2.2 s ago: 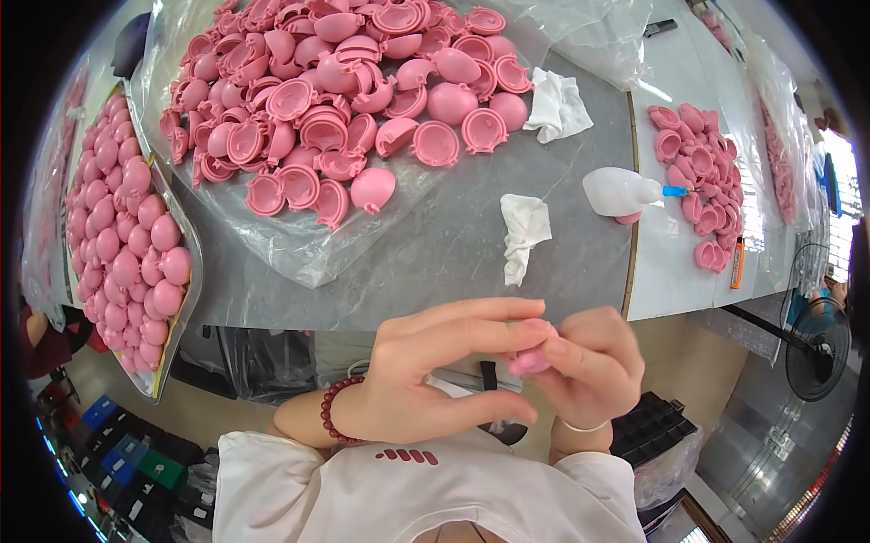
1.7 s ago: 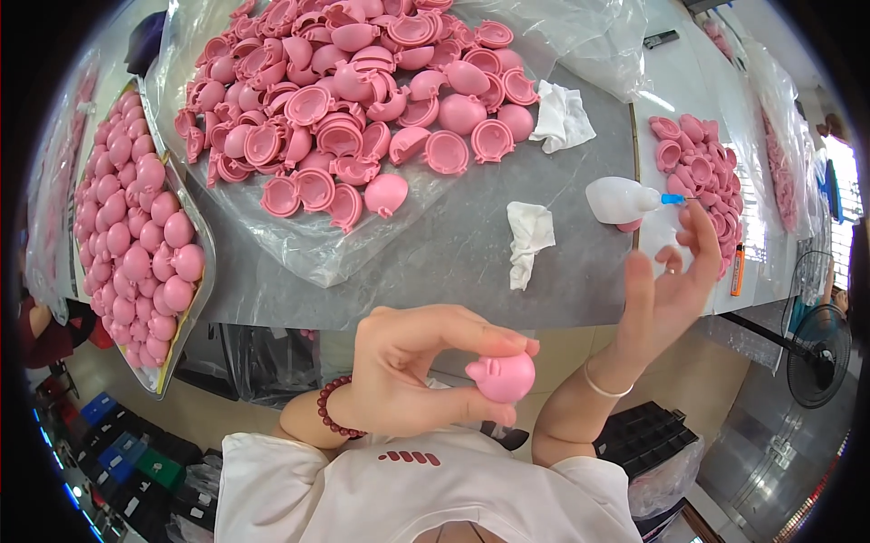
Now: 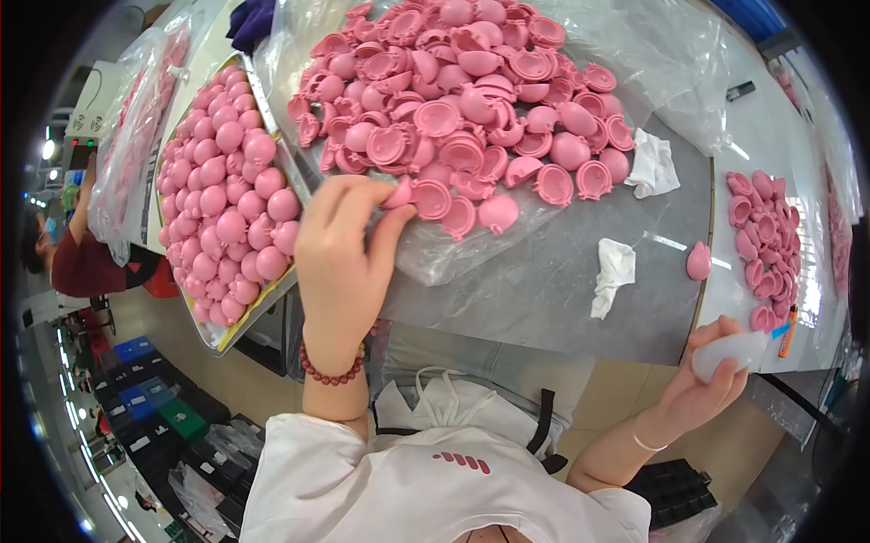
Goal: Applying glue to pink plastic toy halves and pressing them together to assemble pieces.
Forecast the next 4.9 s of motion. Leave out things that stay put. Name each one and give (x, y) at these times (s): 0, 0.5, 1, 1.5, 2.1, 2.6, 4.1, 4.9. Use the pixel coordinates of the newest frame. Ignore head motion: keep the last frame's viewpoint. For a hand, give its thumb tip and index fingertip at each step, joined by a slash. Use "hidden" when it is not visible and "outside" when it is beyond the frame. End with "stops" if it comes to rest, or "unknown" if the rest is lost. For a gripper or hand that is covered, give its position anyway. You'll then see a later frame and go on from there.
white glue bottle with blue nozzle: (730, 354) (635, 400) (686, 439) (658, 452) (672, 442) (667, 444) (686, 235) (686, 235)
large pink toy half: (398, 194) (566, 365) (589, 365) (588, 370) (584, 377) (578, 356) (586, 355) (594, 377)
small pink toy half: (699, 261) (699, 261) (699, 261) (699, 261) (699, 261) (699, 261) (645, 309) (600, 367)
left hand: (398, 213)/(387, 204) (574, 410)/(569, 349) (566, 408)/(590, 328) (568, 413)/(586, 340) (559, 406)/(590, 347) (555, 391)/(572, 323) (568, 404)/(578, 329) (581, 410)/(604, 346)
right hand: (735, 351)/(727, 312) (613, 443)/(601, 378) (669, 509)/(690, 407) (624, 516)/(648, 416) (657, 513)/(677, 395) (672, 499)/(680, 397) (647, 334)/(666, 304) (580, 384)/(612, 374)

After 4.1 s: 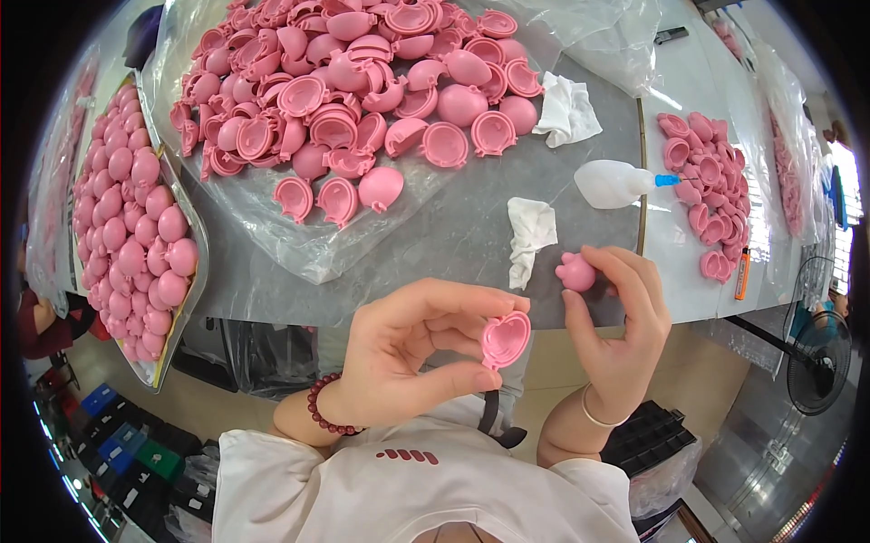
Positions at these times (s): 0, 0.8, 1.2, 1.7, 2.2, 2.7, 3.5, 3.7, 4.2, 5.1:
white glue bottle with blue nozzle: (613, 183) (613, 183) (613, 183) (665, 255) (635, 269) (626, 273) (577, 368) (592, 377) (651, 417) (610, 432)
large pink toy half: (506, 339) (523, 360) (519, 369) (472, 375) (416, 393) hidden hidden hidden hidden hidden
small pink toy half: (575, 271) (527, 346) (490, 364) hidden hidden hidden hidden hidden hidden hidden
large pink toy half: (292, 198) (292, 198) (292, 198) (292, 198) (292, 198) (292, 198) (472, 378) (495, 375) (491, 345) (491, 353)
left hand: (497, 394)/(493, 309) (516, 397)/(528, 324) (508, 413)/(517, 341) (424, 391)/(499, 341) (410, 418)/(407, 364) (257, 207)/(239, 180) (502, 412)/(528, 358) (483, 419)/(510, 318) (478, 381)/(495, 311) (479, 404)/(480, 318)
right hand: (582, 298)/(600, 264) (511, 365)/(543, 353) (634, 271)/(682, 239) (646, 237)/(653, 205) (639, 268)/(628, 229) (628, 270)/(617, 230) (609, 402)/(553, 330) (617, 417)/(560, 330) (646, 483)/(652, 369) (611, 500)/(593, 371)

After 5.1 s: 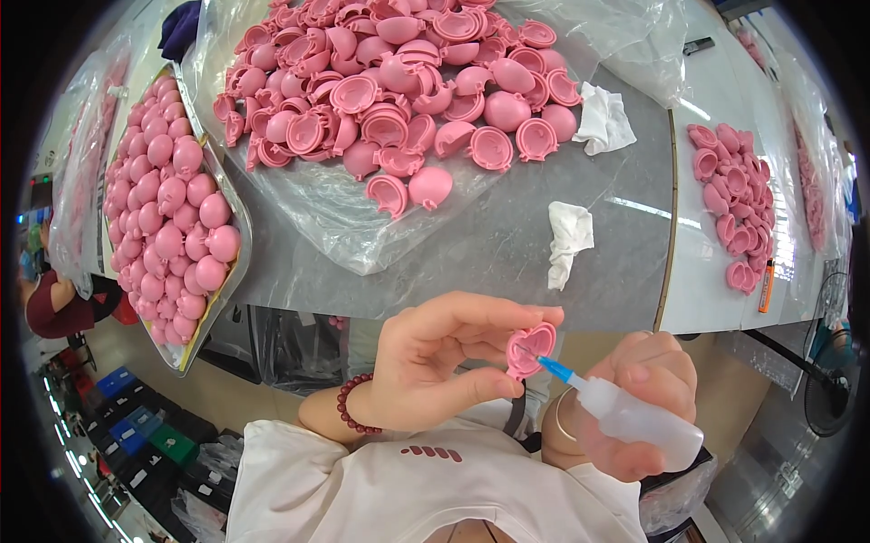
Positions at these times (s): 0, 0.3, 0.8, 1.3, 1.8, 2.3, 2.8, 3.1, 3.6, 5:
white glue bottle with blue nozzle: (642, 424) (651, 413) (632, 431) (646, 202) stops
large pink toy half: (530, 349) (529, 350) (514, 334) (521, 345) (457, 367) (466, 365) (465, 359) (457, 347) (473, 349) (544, 362)
small pink toy half: hidden hidden hidden hidden (718, 226) (637, 299) (639, 327) (639, 344) (638, 377) (562, 363)
left hand: (515, 399)/(521, 315) (514, 403)/(520, 318) (509, 385)/(493, 307) (483, 362)/(524, 291) (439, 406)/(459, 318) (441, 415)/(465, 320) (444, 413)/(465, 313) (435, 401)/(458, 298) (444, 403)/(466, 309) (530, 384)/(547, 331)
right hand: (635, 496)/(626, 367) (649, 482)/(640, 352) (635, 485)/(621, 375) (642, 222)/(682, 189) (721, 239)/(741, 229) (691, 264)/(693, 266) (554, 334)/(585, 313) (542, 307)/(550, 292) (615, 355)/(622, 353) (547, 369)/(573, 333)

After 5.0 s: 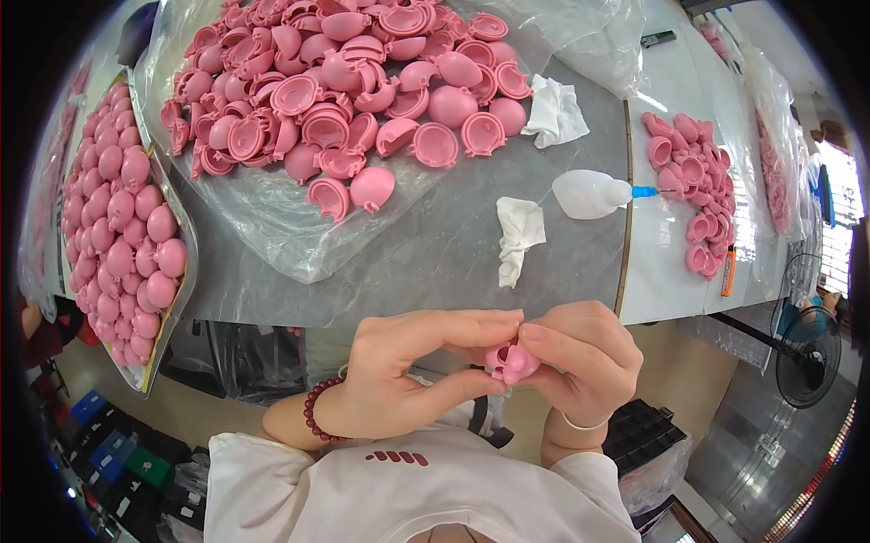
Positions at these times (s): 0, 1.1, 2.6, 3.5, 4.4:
crumpled white tissue: (518, 235) (518, 235) (518, 235) (487, 360) (506, 215)
large pink toy half: (500, 361) (502, 366) (447, 360) (464, 363) (443, 390)
small pink toy half: (519, 361) (476, 365) hidden hidden hidden
left hand: (488, 384)/(501, 329) (497, 410)/(503, 339) (424, 396)/(465, 328) (453, 372)/(489, 340) (452, 418)/(443, 365)
right hand: (504, 368)/(528, 330) (565, 336)/(624, 305) (594, 228)/(626, 214) (501, 400)/(497, 386) (597, 204)/(631, 181)

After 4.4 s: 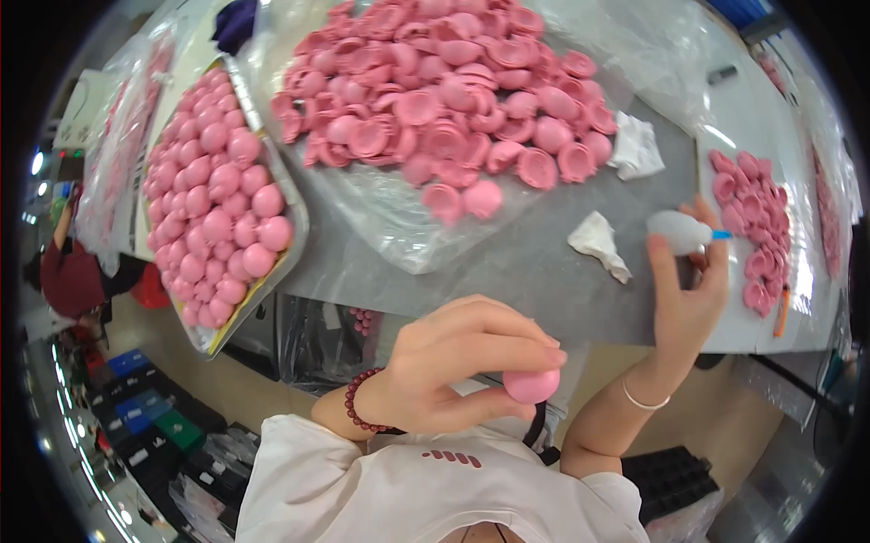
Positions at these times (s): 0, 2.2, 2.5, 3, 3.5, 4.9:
white glue bottle with blue nozzle: (678, 232) (621, 347) stops
orange lighter: (782, 312) (643, 369) stops
left hand: (533, 410)/(538, 358) (622, 359)/(622, 346) stops
right hand: (675, 238)/(705, 220) (652, 369)/(633, 372) stops

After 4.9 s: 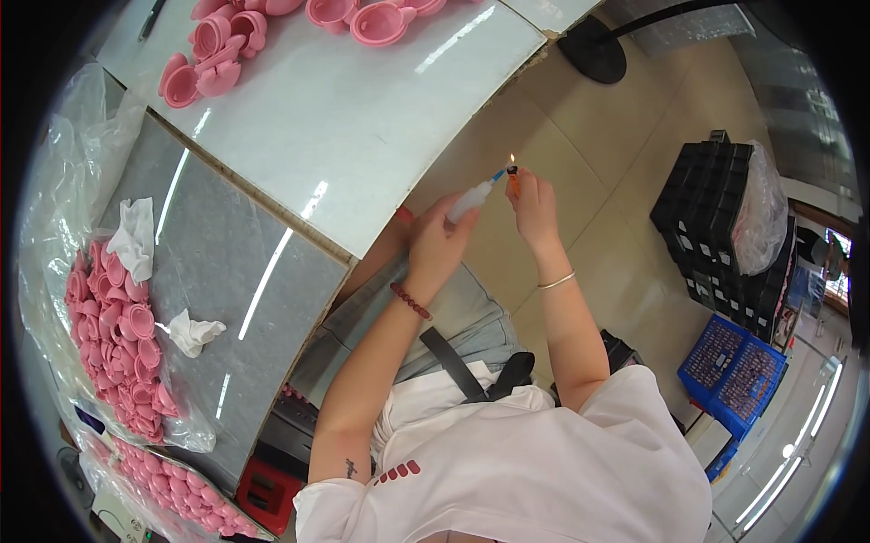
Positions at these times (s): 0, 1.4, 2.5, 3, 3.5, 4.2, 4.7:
white glue bottle with blue nozzle: (468, 202) (463, 202) (519, 189) (531, 168) (512, 27) outside outside
orange lighter: (514, 182) (641, 69) outside stops
left hand: (473, 211)/(468, 197) (468, 212)/(464, 198) (461, 282)/(445, 232) (231, 411)/(227, 401) (241, 367)/(234, 370) (272, 393)/(260, 384) (347, 354)/(325, 332)
right hand: (526, 172)/(517, 196) (634, 86)/(622, 73) (537, 178)/(496, 165) (536, 170)/(502, 142) (528, 30)/outside outside outside

